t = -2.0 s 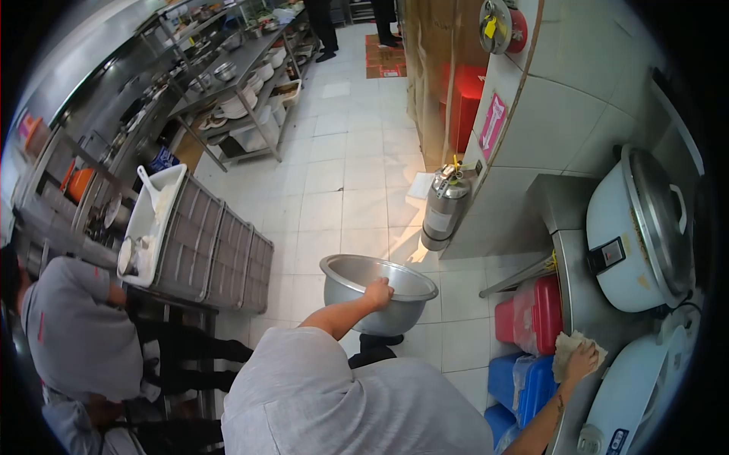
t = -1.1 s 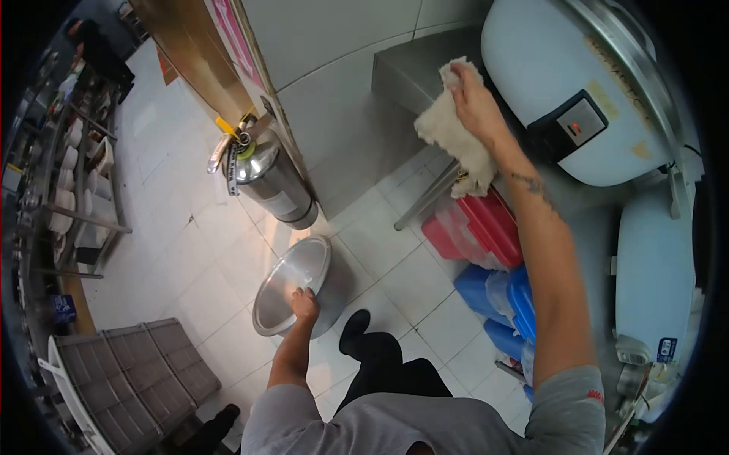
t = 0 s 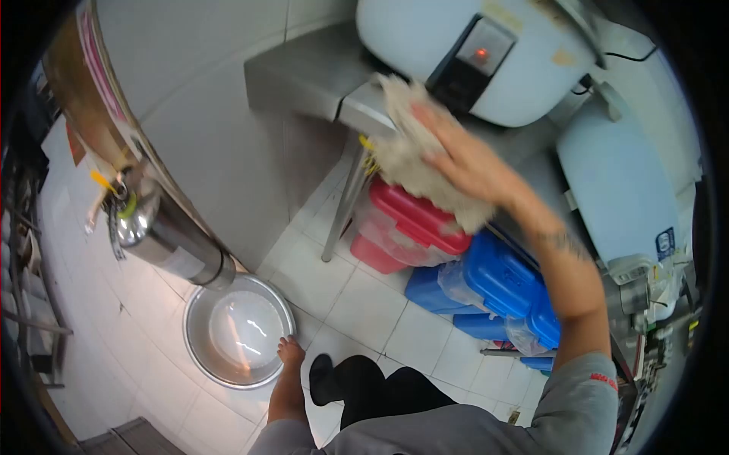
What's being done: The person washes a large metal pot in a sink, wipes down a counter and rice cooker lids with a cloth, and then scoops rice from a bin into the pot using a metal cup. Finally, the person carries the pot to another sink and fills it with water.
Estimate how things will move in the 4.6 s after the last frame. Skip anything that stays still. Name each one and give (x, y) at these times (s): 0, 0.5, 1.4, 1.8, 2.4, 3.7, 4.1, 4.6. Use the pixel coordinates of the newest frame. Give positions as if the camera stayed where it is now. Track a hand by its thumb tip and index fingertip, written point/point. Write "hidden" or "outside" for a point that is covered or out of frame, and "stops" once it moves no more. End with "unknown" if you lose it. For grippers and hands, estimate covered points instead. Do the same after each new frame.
beige cloth: (424, 157) (525, 165) (620, 339) (600, 301) hidden hidden (214, 178) (450, 145)
left hand: (296, 347)/(290, 340) (303, 390)/(298, 386) (444, 388)/(435, 386) (552, 339)/(532, 352) unknown
right hand: (431, 156)/(419, 111) (529, 131)/(534, 123) (622, 345)/(629, 340) (598, 317)/(606, 300) (627, 181)/(630, 138) (587, 13)/(594, 5) (515, 245)/(498, 243) (463, 231)/(453, 227)

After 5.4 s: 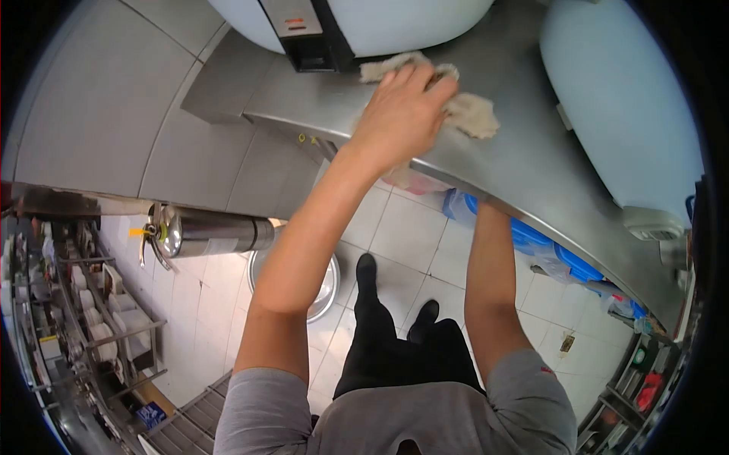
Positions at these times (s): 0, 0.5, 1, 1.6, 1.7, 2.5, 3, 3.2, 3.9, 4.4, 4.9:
beige cloth: (444, 100) (435, 110) (421, 99) stops
pink plastic rice bin: (416, 182) (416, 182) (416, 182) (407, 178) (407, 178) (398, 192) (393, 231) (391, 234) (394, 229) (407, 216) (402, 218)
metal cup: hidden hidden hidden hidden hidden (412, 162) (404, 208) (405, 209) (404, 252) (319, 268) (185, 301)
left hand: (441, 112)/(451, 94) (449, 107)/(445, 82) (391, 203)/(398, 197) (386, 153)/(384, 142) (385, 152)/(383, 143) (360, 227)/(366, 216) (396, 214)/(379, 203) (398, 214)/(380, 208) (392, 248)/(383, 234) (323, 281)/(324, 284) (215, 309)/(182, 321)
right hand: (516, 149)/(508, 137) (572, 250)/(574, 243) (576, 245)/(577, 242) (574, 214)/(578, 214) (545, 209)/(555, 203) (423, 246)/(428, 233) (438, 266)/(444, 240) (445, 268)/(448, 241) (439, 268)/(444, 243) (438, 267)/(441, 245) (438, 268)/(439, 249)

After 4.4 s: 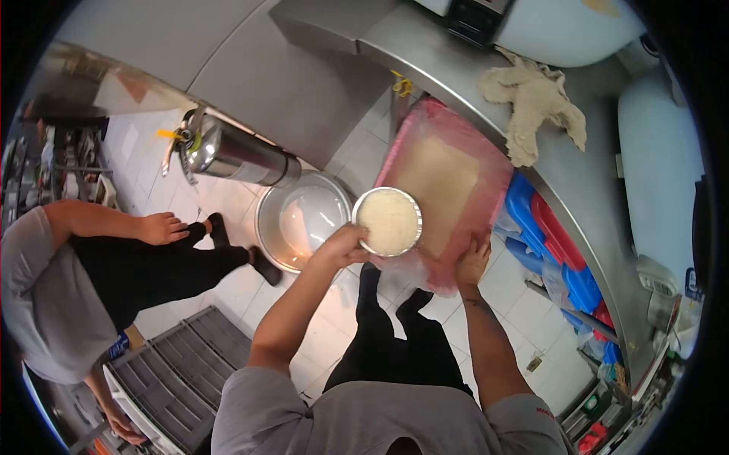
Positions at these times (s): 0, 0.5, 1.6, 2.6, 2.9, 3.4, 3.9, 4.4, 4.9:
pink plastic rice bin: (442, 196) (433, 196) (436, 213) (437, 205) (433, 196) (436, 200) (433, 212) stops
metal cup: (386, 221) (216, 224) (455, 172) (420, 197) (271, 214) (193, 213) (334, 211) (444, 165) (428, 214)
left hand: (369, 235)/(369, 238) (233, 240)/(193, 247) (440, 168)/(445, 157) (391, 217)/(392, 216) (266, 238)/(264, 226) (195, 234)/(170, 237) (303, 230)/(308, 226) (432, 152)/(444, 142) (409, 230)/(414, 219)

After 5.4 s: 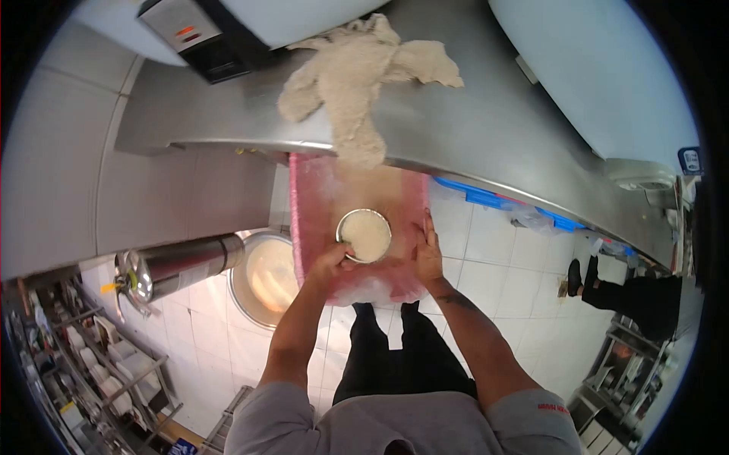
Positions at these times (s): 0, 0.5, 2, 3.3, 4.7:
pink plastic rice bin: (361, 225) (354, 212) (359, 227) (358, 210) (362, 222)
metal cup: (363, 235) (222, 312) (359, 194) (184, 333) (382, 238)
left hand: (352, 250)/(352, 250) (226, 336)/(226, 333) (360, 204)/(354, 182) (197, 340)/(171, 354) (366, 236)/(362, 227)
right hand: (419, 247)/(415, 223) (337, 209)/(370, 181) (419, 249)/(435, 229) stops

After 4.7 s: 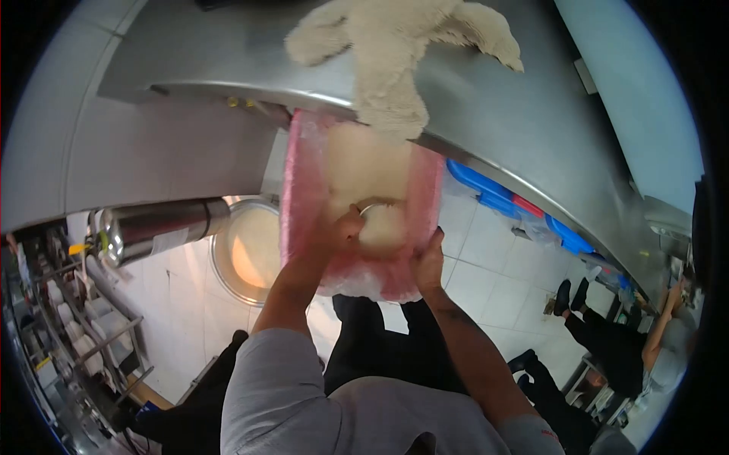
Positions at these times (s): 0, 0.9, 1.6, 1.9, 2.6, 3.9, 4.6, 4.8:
pink plastic rice bin: (362, 205) (331, 203) (357, 208) (372, 212) (352, 204) (352, 204) (370, 215) (366, 211)
metal cup: (380, 225) (155, 305) (252, 242) (364, 156) (354, 215) (248, 258) (377, 234) (370, 218)
left hand: (364, 220)/(360, 210) (173, 310)/(146, 330) (243, 258)/(250, 252) (357, 167)/(352, 144) (332, 232)/(337, 228) (246, 278)/(253, 271) (367, 215)/(357, 207) (353, 223)/(352, 216)

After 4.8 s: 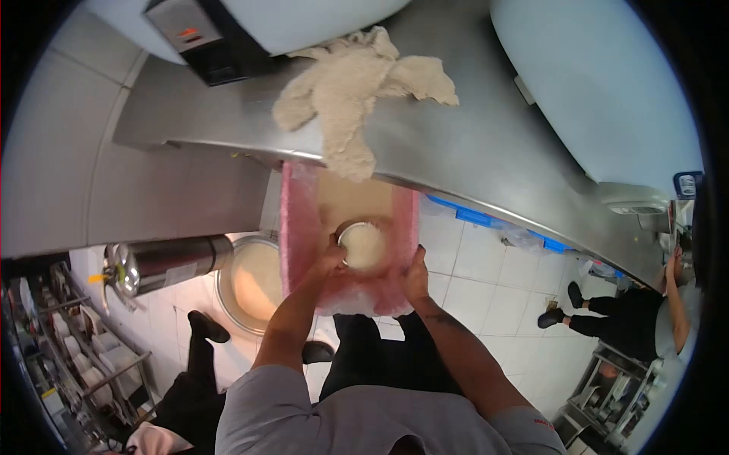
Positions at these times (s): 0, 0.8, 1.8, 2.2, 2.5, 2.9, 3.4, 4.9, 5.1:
red plastic lid: (494, 211) (494, 211) (494, 211) (474, 212) (454, 214) (400, 239) (342, 239) (332, 194) (336, 191)
pink plastic rice bin: (351, 237) (327, 240) (346, 244) (356, 244) (350, 243) (319, 246) (319, 246) hidden hidden
metal cup: (361, 245) (186, 325) (257, 249) (367, 231) (367, 231) hidden hidden hidden hidden
left hand: (345, 250)/(344, 244) (191, 345)/(174, 339) (252, 281)/(216, 259) (320, 270)/(317, 270) (335, 301)/(339, 299) (274, 309)/(276, 309) (252, 323)/(253, 323) (260, 235)/(263, 236) (275, 211)/(276, 214)
right hand: (399, 264)/(418, 245) (412, 280)/(424, 264) (534, 226)/(527, 229) (545, 204)/(533, 196) (516, 223)/(502, 214) (480, 280)/(461, 261) (411, 303)/(409, 304) (332, 180)/(355, 165) (342, 157)/(362, 146)

